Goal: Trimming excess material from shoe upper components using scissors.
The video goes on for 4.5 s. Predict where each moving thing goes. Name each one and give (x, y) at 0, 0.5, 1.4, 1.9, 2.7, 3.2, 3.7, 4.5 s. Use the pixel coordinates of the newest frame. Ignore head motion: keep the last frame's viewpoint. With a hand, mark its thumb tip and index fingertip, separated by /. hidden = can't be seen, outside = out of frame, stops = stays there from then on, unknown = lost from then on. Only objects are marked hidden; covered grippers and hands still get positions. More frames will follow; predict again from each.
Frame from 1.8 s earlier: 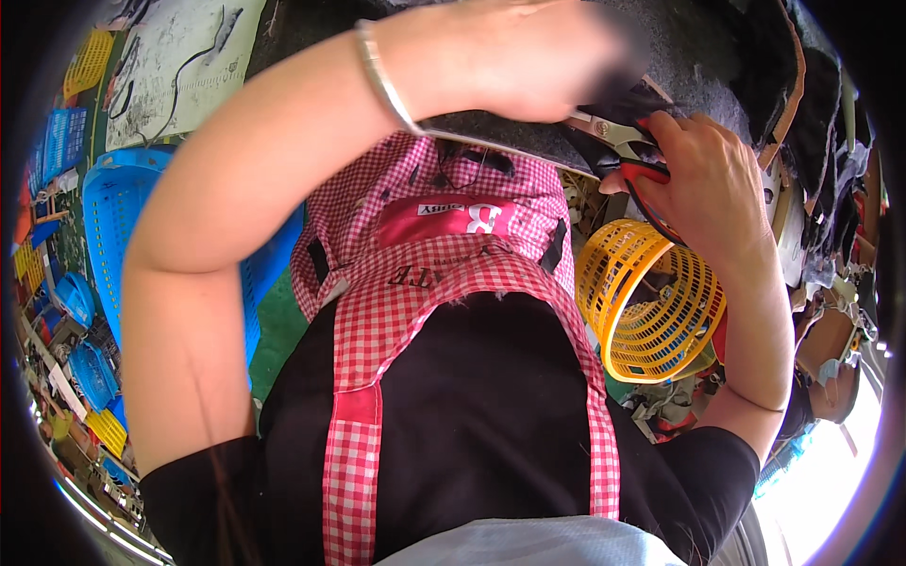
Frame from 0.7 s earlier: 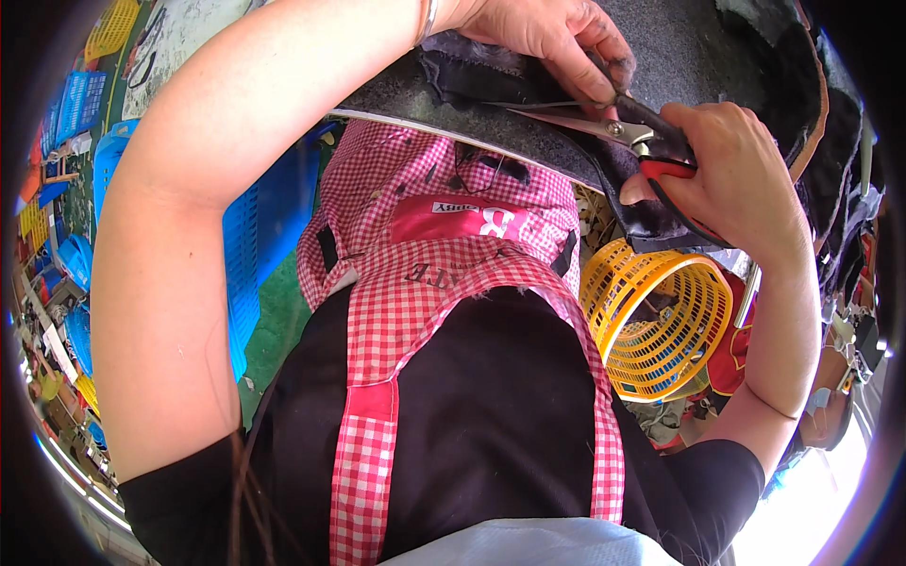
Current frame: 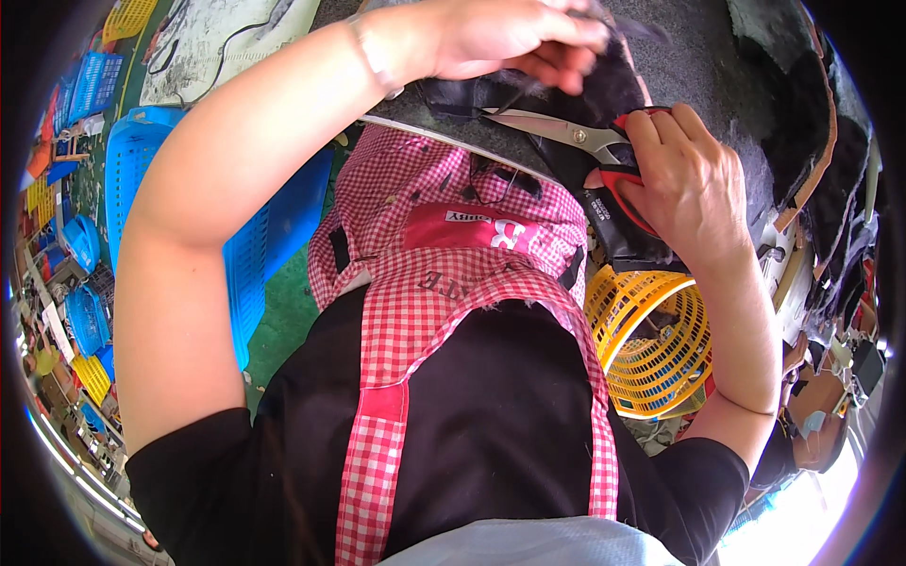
red and black handled scissors: (597, 141) (569, 137) (575, 121) (541, 100) (555, 108) (544, 105) (631, 103) (656, 196)
gray and black fur-lined shoe upper: (602, 88) (548, 57) (549, 61) (545, 57) (546, 29) (565, 40) (558, 38) (565, 23)
left hand: (586, 37)/(592, 50) (422, 97)/(443, 87) (462, 90)/(467, 86) (474, 78)/(495, 80) (425, 48)/(435, 27) (420, 45)/(446, 33) (420, 1)/outside (520, 136)/(520, 113)
right hand: (610, 175)/(640, 138) (591, 173)/(620, 141) (590, 163)/(609, 102) (574, 132)/(576, 69) (545, 143)/(586, 113) (512, 152)/(576, 115) (563, 108)/(618, 105) (621, 227)/(669, 212)

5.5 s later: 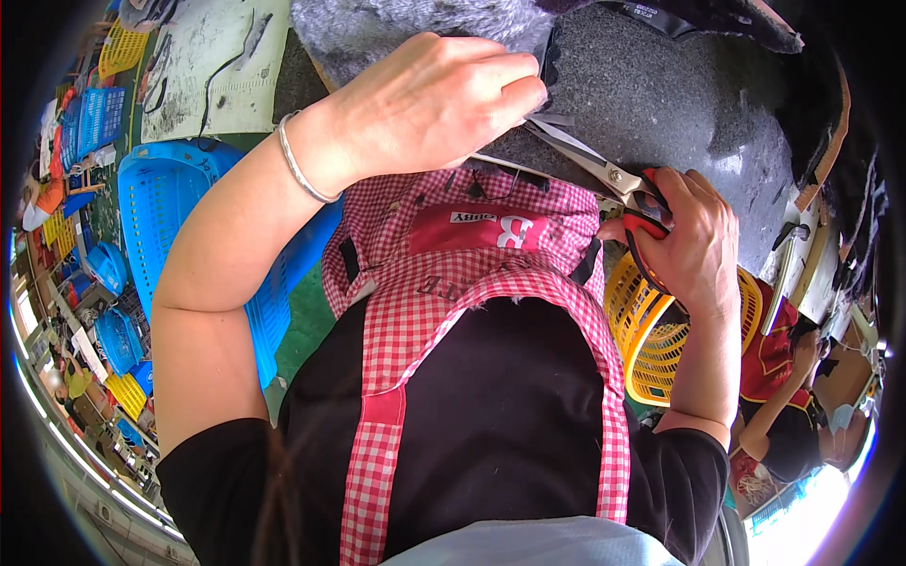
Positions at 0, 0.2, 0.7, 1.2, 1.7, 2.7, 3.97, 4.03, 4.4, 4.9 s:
red and black handled scissors: (626, 185) (617, 173) (616, 127) (612, 114) (624, 105) (594, 85) (500, 221) (537, 217) (824, 148) (844, 183)
gray and black fur-lined shoe upper: (531, 17) (529, 14) (532, 3) outside outside outside outside outside outside hidden
left hand: (506, 117)/(507, 99) (506, 115)/(507, 95) (514, 103)/(503, 85) (512, 118)/(511, 83) (494, 87)/(493, 72) (524, 78)/(520, 64) (489, 33)/(474, 42) (420, 67)/(392, 79) outside unknown
right hand: (612, 222)/(651, 183) (609, 211)/(646, 170) (620, 168)/(645, 110) (620, 157)/(645, 98) (629, 152)/(664, 97) (610, 128)/(624, 57) (529, 256)/(540, 207) (568, 246)/(579, 196) (801, 170)/(828, 167) (807, 156)/(826, 168)

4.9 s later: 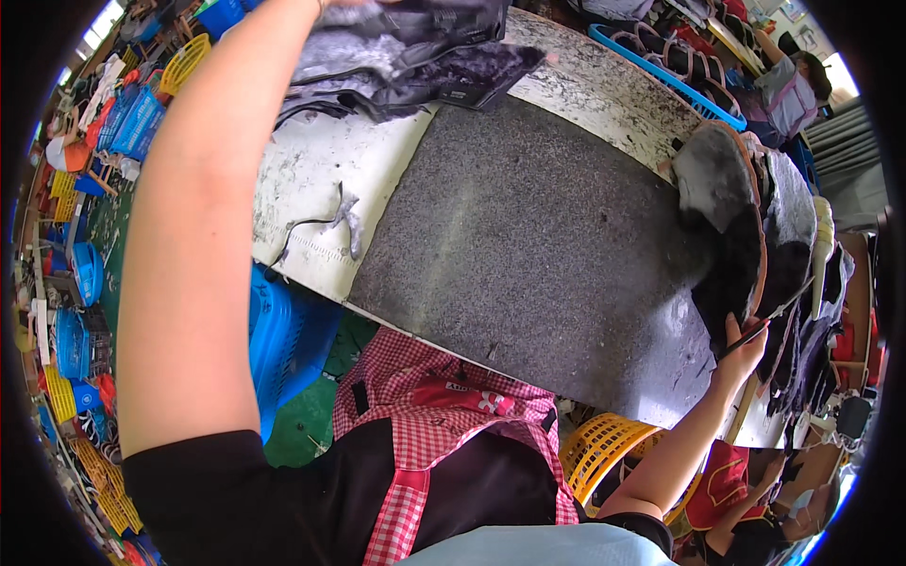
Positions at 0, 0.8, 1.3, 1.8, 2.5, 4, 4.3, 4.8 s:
red and black handled scissors: (762, 324) (683, 398) (568, 431) (578, 450) (624, 372) (584, 380) (585, 376) (606, 385)
gray and black fur-lined shoe upper: (726, 233) (555, 259) (554, 268) (558, 281) (559, 285) (581, 312) (585, 315) (603, 331)
left hand: (399, 6)/outside (571, 370)/(602, 345) (575, 355)/(582, 343) (577, 358)/(582, 349) (582, 356)/(586, 348) (538, 340)/(534, 329) (545, 339)/(539, 327) (569, 347)/(564, 336)
right hand: (728, 317)/(746, 319) (660, 401)/(648, 394) (560, 454)/(541, 439) (557, 459)/(577, 453) (615, 392)/(640, 364) (565, 406)/(605, 380) (563, 403)/(603, 380) (603, 409)/(630, 391)

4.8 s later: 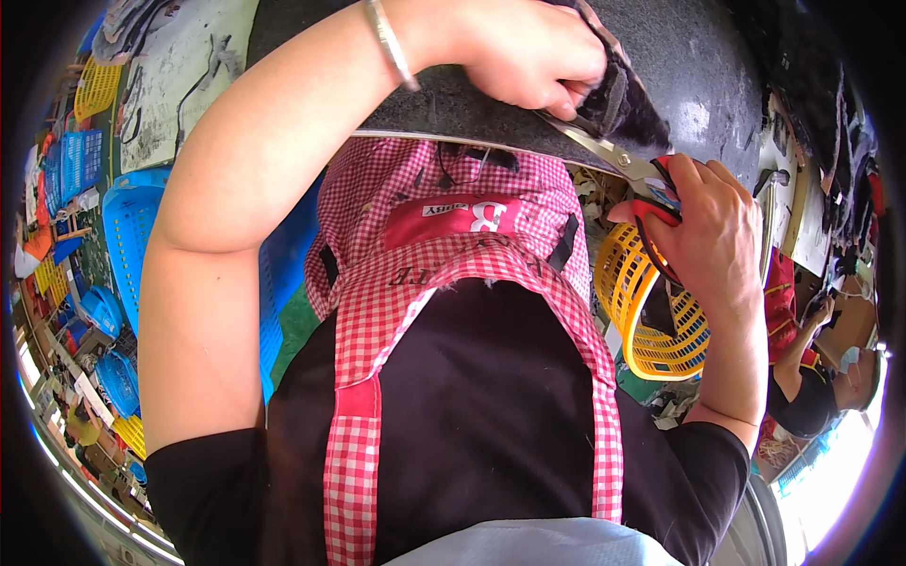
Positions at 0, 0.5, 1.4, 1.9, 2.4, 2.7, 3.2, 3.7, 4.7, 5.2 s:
red and black handled scissors: (637, 171) (684, 160) (680, 149) (631, 115) (638, 115) (614, 103) (568, 93) (573, 82) (494, 69) (490, 81)
gray and black fur-lined shoe upper: (609, 78) (498, 64) (496, 65) (500, 67) (505, 64) (502, 62) (513, 47) (504, 17) (446, 27) (418, 2)
left hand: (563, 114)/(552, 102) (623, 132)/(605, 124) (662, 139)/(641, 131) (657, 102)/(647, 106) (662, 70)/(671, 75) (669, 70)/(674, 82) (593, 5)/(584, 12) (452, 68)/(454, 57) (480, 34)/(489, 42) (352, 74)/(353, 60)
right hand: (641, 208)/(673, 179) (686, 203)/(716, 165) (669, 195)/(704, 161) (646, 155)/(680, 129) (643, 151)/(661, 117) (630, 136)/(647, 96) (585, 120)/(613, 86) (592, 115)/(620, 73) (522, 105)/(548, 55) (510, 121)/(529, 68)

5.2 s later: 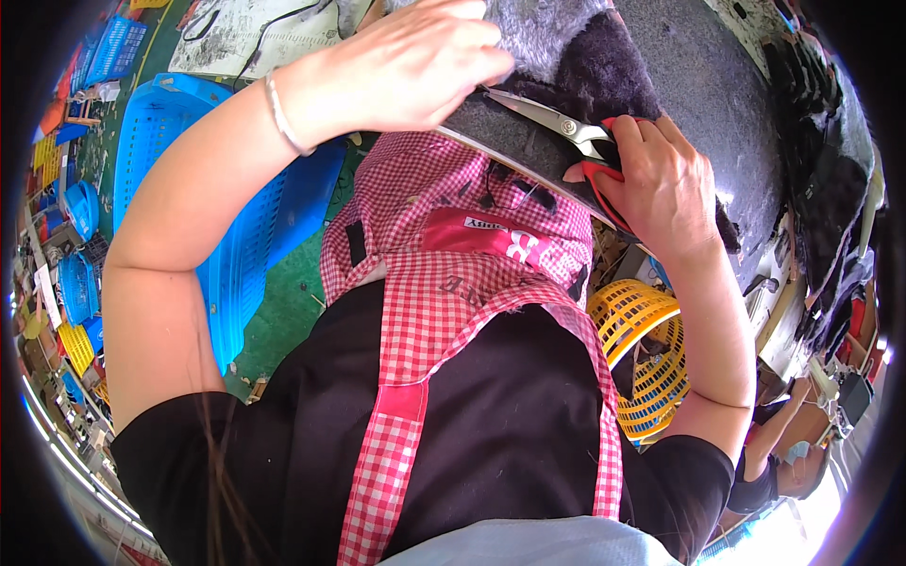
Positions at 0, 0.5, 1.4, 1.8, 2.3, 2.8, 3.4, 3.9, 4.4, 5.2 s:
red and black handled scissors: (580, 134) (589, 122) (607, 150) (595, 125) (557, 114) (540, 115) (646, 222) (742, 254) (700, 250) (624, 243)
gray and black fur-lined shoe upper: (573, 50) (570, 54) (590, 92) (585, 83) (581, 75) (582, 74) (586, 85) (592, 90) (618, 89) (617, 99)
left hand: (479, 77)/(486, 65) (462, 77)/(463, 72) (532, 109)/(520, 87) (531, 98)/(521, 84) (537, 87)/(526, 75) (543, 52)/(533, 62) outside (439, 93)/(475, 88) (496, 154)/(527, 140) (545, 158)/(549, 146)
right hand: (582, 174)/(617, 137) (605, 159)/(632, 122) (606, 187)/(639, 145) (615, 156)/(629, 108) (577, 147)/(594, 101) (552, 150)/(578, 109) (626, 252)/(664, 216) (695, 244)/(729, 244) unknown

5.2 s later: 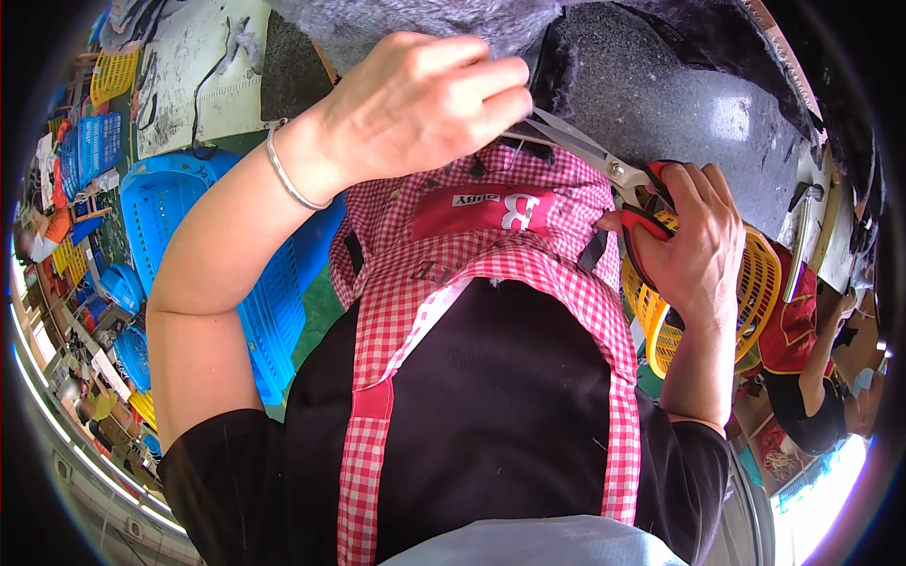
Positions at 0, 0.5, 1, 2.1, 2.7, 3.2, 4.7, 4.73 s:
red and black handled scissors: (627, 180) (612, 165) (621, 115) (583, 77) (588, 64) (561, 49) (643, 125) (644, 126)
gray and black fur-lined shoe upper: (559, 17) (559, 6) outside outside outside outside outside outside
left hand: (497, 110)/(493, 97) (496, 98)/(497, 80) (508, 84)/(499, 65) (519, 61)/(511, 45) (521, 12)/(499, 21) (527, 12)/(509, 19) (434, 93)/(434, 56) (435, 94)/(433, 64)
right hand: (617, 219)/(658, 177) (612, 206)/(645, 165) (638, 154)/(663, 104) (607, 124)/(626, 55) (598, 114)/(626, 51) (585, 93)/(606, 24) (608, 171)/(668, 126) (608, 168)/(668, 123)

